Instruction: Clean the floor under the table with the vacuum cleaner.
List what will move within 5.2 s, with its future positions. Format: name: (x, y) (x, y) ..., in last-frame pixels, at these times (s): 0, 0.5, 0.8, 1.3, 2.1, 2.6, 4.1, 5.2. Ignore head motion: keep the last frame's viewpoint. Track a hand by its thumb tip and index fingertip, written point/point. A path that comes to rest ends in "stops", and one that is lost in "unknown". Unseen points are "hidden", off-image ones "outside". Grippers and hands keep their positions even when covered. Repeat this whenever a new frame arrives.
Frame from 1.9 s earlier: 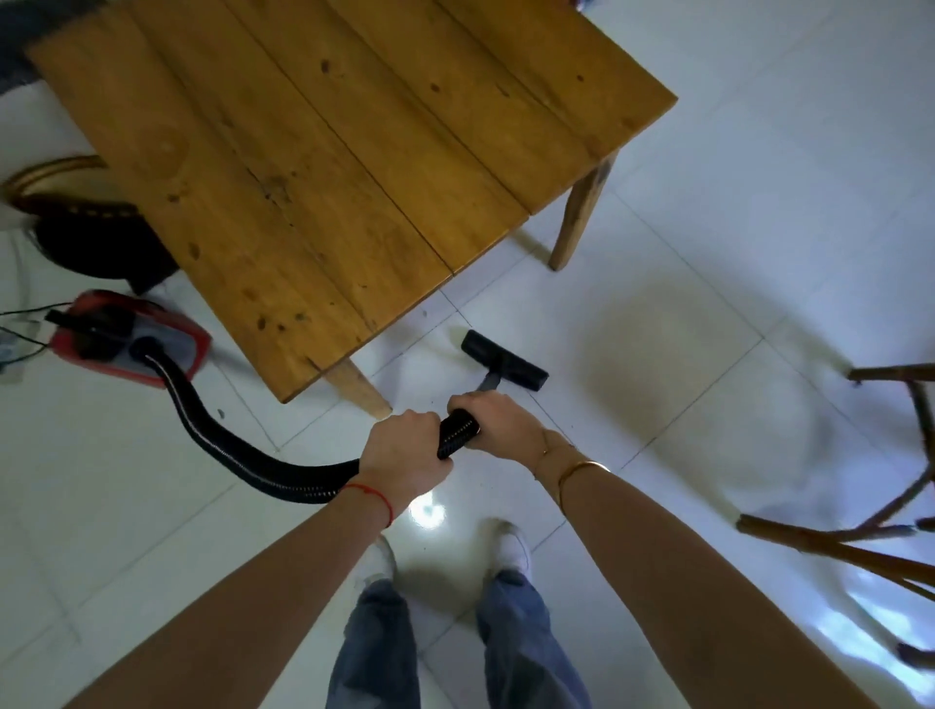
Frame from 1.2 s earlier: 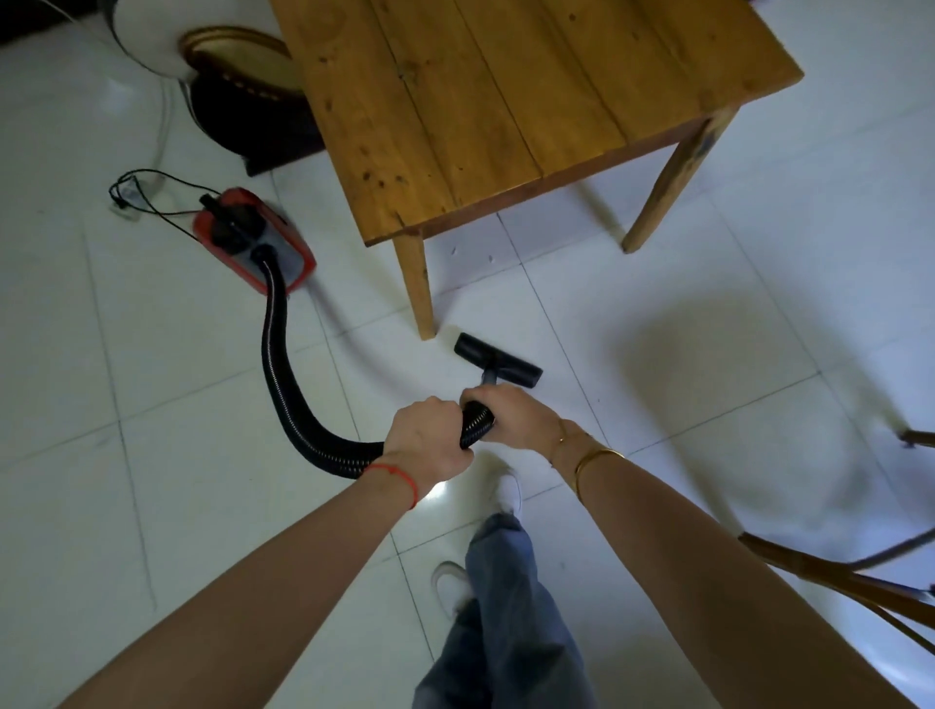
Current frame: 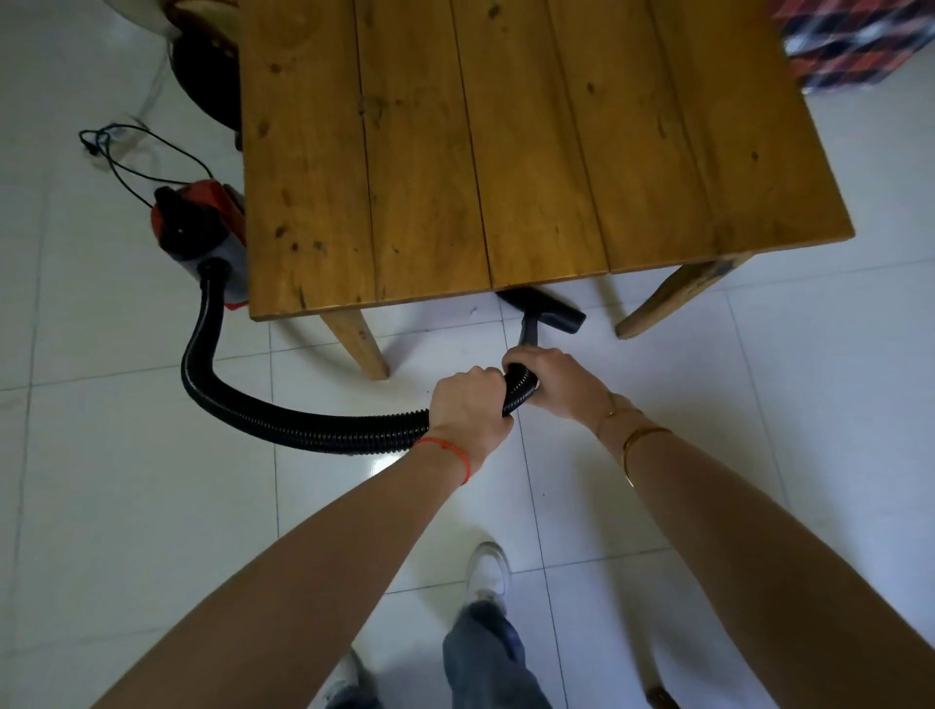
black vacuum hose with floor nozzle: (519, 384) (458, 426) (403, 487) (362, 541) (411, 403) (395, 390) (426, 343) (480, 293)
left hand: (499, 399)/(492, 388) (438, 445)/(427, 430) (375, 518)/(365, 499) (327, 577)/(320, 559) (392, 427)/(383, 411) (375, 412)/(373, 395) (411, 362)/(404, 355) (464, 308)/(459, 298)
right hand: (519, 393)/(512, 377) (464, 433)/(456, 413) (414, 489)/(404, 469) (377, 536)/(367, 517) (421, 405)/(412, 377) (413, 396)/(413, 368) (432, 339)/(432, 323) (480, 291)/(486, 274)

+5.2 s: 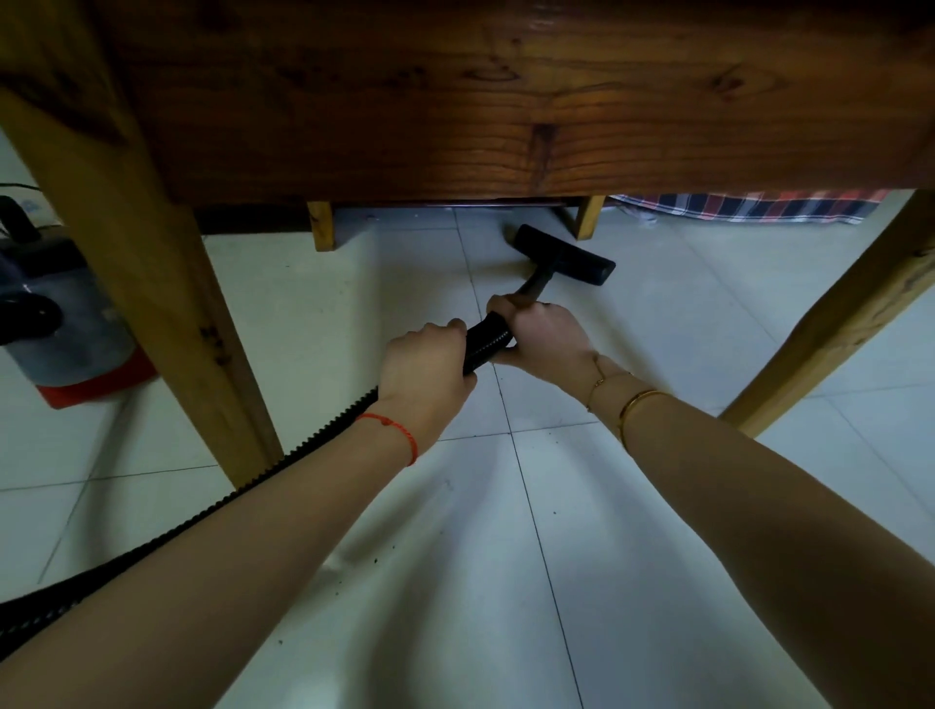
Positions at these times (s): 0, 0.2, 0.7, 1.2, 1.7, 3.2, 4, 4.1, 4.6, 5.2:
black vacuum hose with floor nozzle: (486, 339) (465, 362) (450, 392) (583, 397) (518, 391) (489, 327) (311, 421) (306, 419) (362, 352) (379, 347)
left hand: (458, 356)/(449, 337) (431, 380)/(423, 359) (408, 411)/(408, 385) (545, 407)/(545, 383) (479, 406)/(477, 384) (467, 351)/(456, 335) (272, 467)/(252, 453) (263, 466)/(246, 452) (342, 385)/(325, 365) (352, 373)/(338, 357)
right hand: (485, 345)/(496, 316) (464, 369)/(490, 336) (450, 397)/(501, 373) (573, 402)/(622, 388) (516, 404)/(549, 374) (485, 344)/(482, 315) (317, 434)/(310, 394) (314, 427)/(307, 390) (362, 363)/(350, 333) (384, 351)/(374, 332)

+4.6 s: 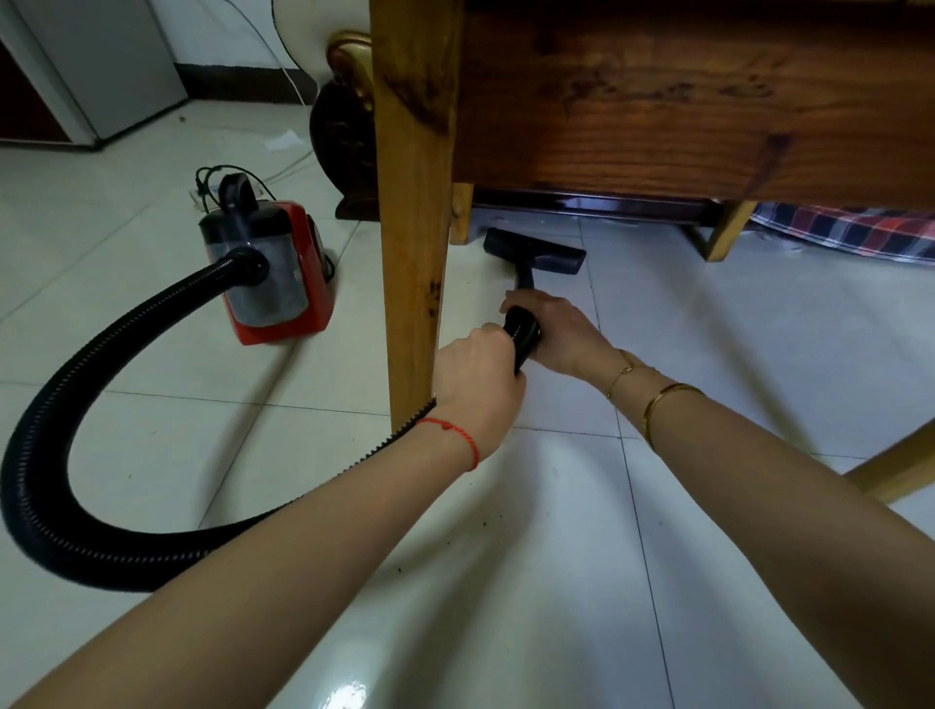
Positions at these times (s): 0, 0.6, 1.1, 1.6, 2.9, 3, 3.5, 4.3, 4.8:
black vacuum hose with floor nozzle: (522, 332) (535, 330) (563, 367) (655, 375) (615, 383) (587, 379) (538, 354) (499, 351) (542, 273)
left hand: (509, 355)/(495, 337) (518, 347)/(506, 332) (543, 386)/(530, 369) (637, 385)/(628, 362) (590, 394)/(578, 377) (564, 392)/(553, 372) (518, 368)/(501, 356) (408, 318)/(353, 280) unknown
right hand: (514, 343)/(506, 316) (532, 336)/(525, 319) (568, 362)/(576, 349) (660, 371)/(685, 369) (610, 393)/(654, 382) (584, 388)/(624, 374) (541, 372)/(539, 341) (499, 430)/(487, 377) (513, 390)/(503, 332)

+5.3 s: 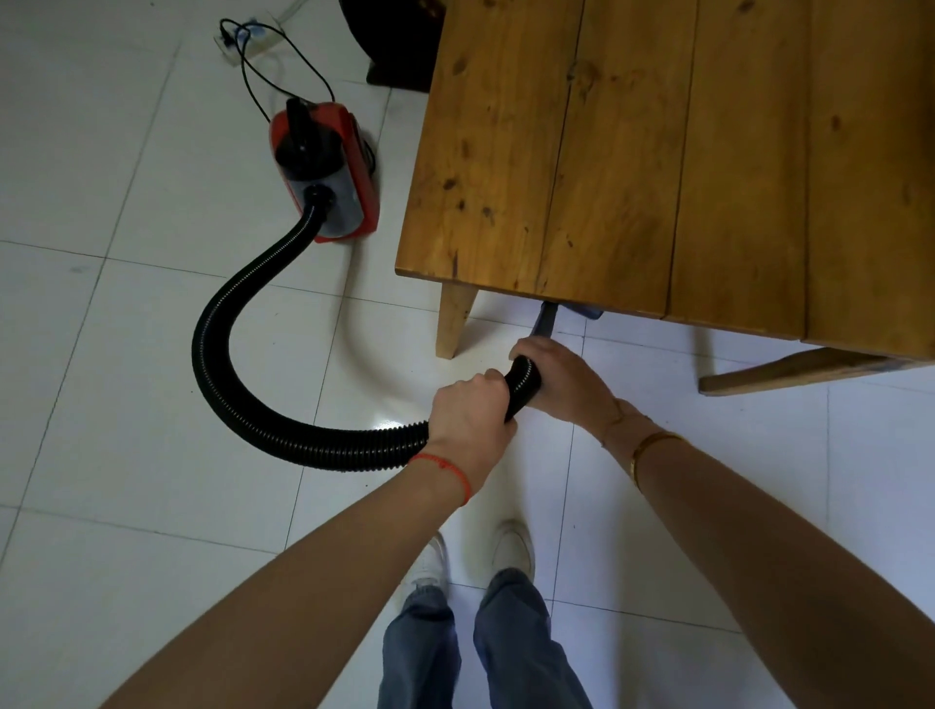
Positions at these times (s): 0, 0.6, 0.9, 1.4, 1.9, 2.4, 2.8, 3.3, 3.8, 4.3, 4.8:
black vacuum hose with floor nozzle: (522, 382) (469, 429) (416, 488) (456, 452) (621, 374) (608, 373) (459, 398) (311, 422) (483, 425) (662, 449) (592, 435)
left hand: (503, 401)/(489, 386) (449, 444)/(437, 434) (388, 508)/(379, 497) (432, 464)/(426, 444) (607, 378)/(596, 360) (604, 377)/(591, 355) (437, 399)/(436, 378) (272, 412)/(296, 395) (458, 416)/(468, 401) (650, 441)/(653, 426) (580, 428)/(581, 414)
right hand: (512, 392)/(513, 364) (473, 433)/(475, 416) (417, 490)/(426, 471) (459, 453)/(468, 437) (615, 379)/(627, 362) (603, 382)/(616, 361) (455, 411)/(474, 391) (315, 436)/(339, 414) (473, 431)/(496, 416) (642, 452)/(664, 435) (581, 445)/(598, 427)

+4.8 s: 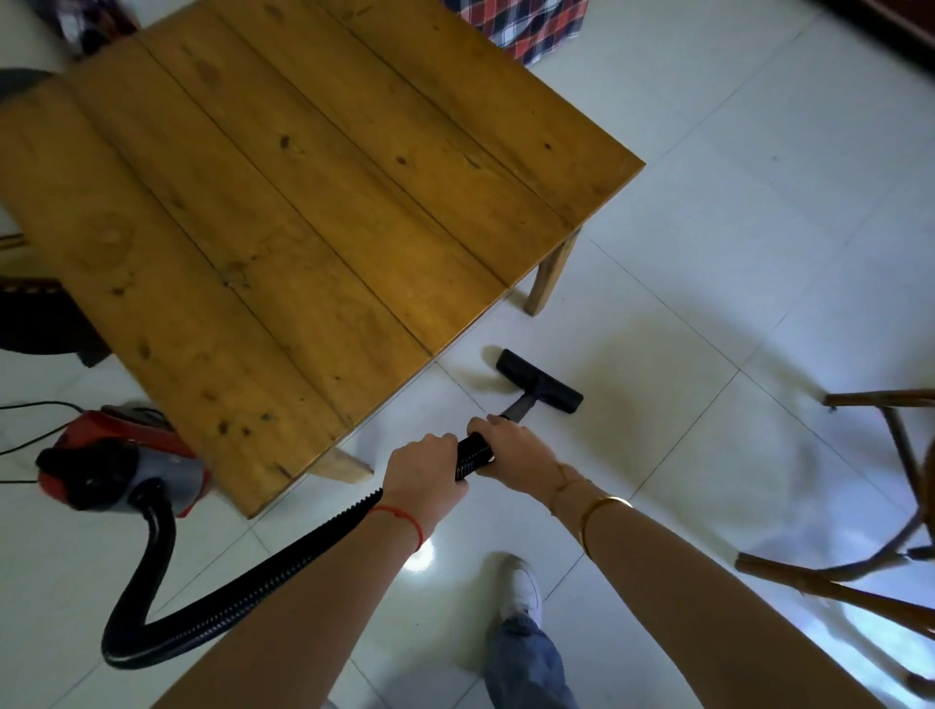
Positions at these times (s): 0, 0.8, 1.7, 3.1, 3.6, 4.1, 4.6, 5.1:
black vacuum hose with floor nozzle: (472, 453) (194, 708) outside outside outside outside outside outside
left hand: (456, 465)/(449, 455) outside outside outside outside outside outside outside
right hand: (476, 461)/(474, 439) (217, 708)/(226, 671) (9, 699)/(11, 672) (21, 517)/(15, 498) outside outside outside outside

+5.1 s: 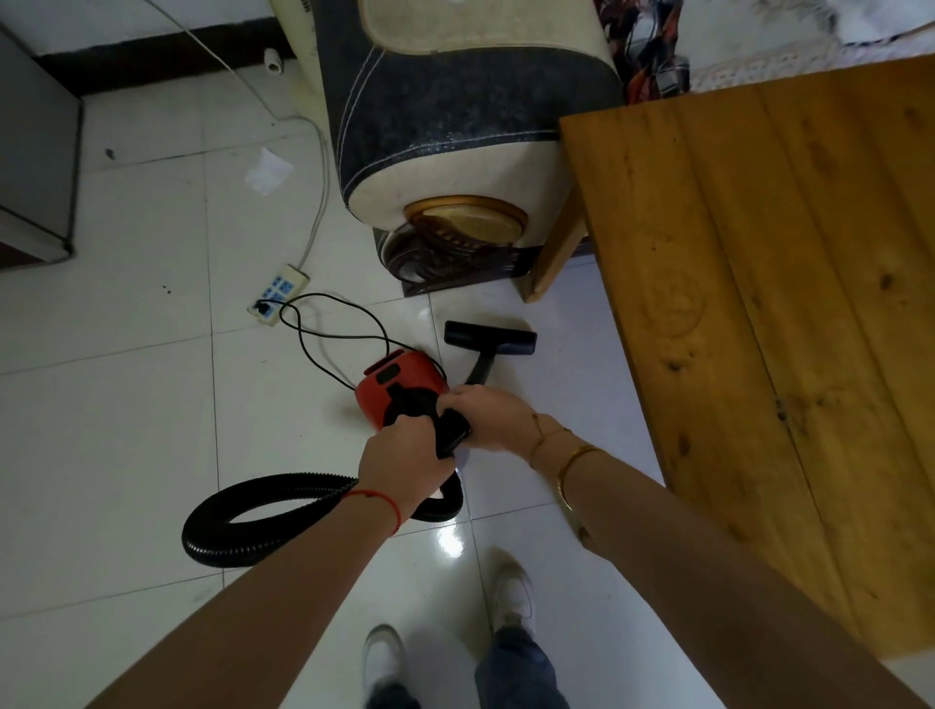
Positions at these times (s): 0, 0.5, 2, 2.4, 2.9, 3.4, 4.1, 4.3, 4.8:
black vacuum hose with floor nozzle: (450, 428) (412, 513) (501, 486) (416, 562) (408, 672) outside outside outside outside
left hand: (446, 448)/(431, 446) (391, 527)/(386, 509) (485, 498)/(486, 476) (386, 573)/(395, 553) (374, 692)/(384, 676) outside outside outside outside
right hand: (453, 433)/(450, 420) (412, 519)/(418, 499) (496, 497)/(505, 476) (412, 565)/(427, 541) (399, 675)/(421, 650) outside outside outside outside

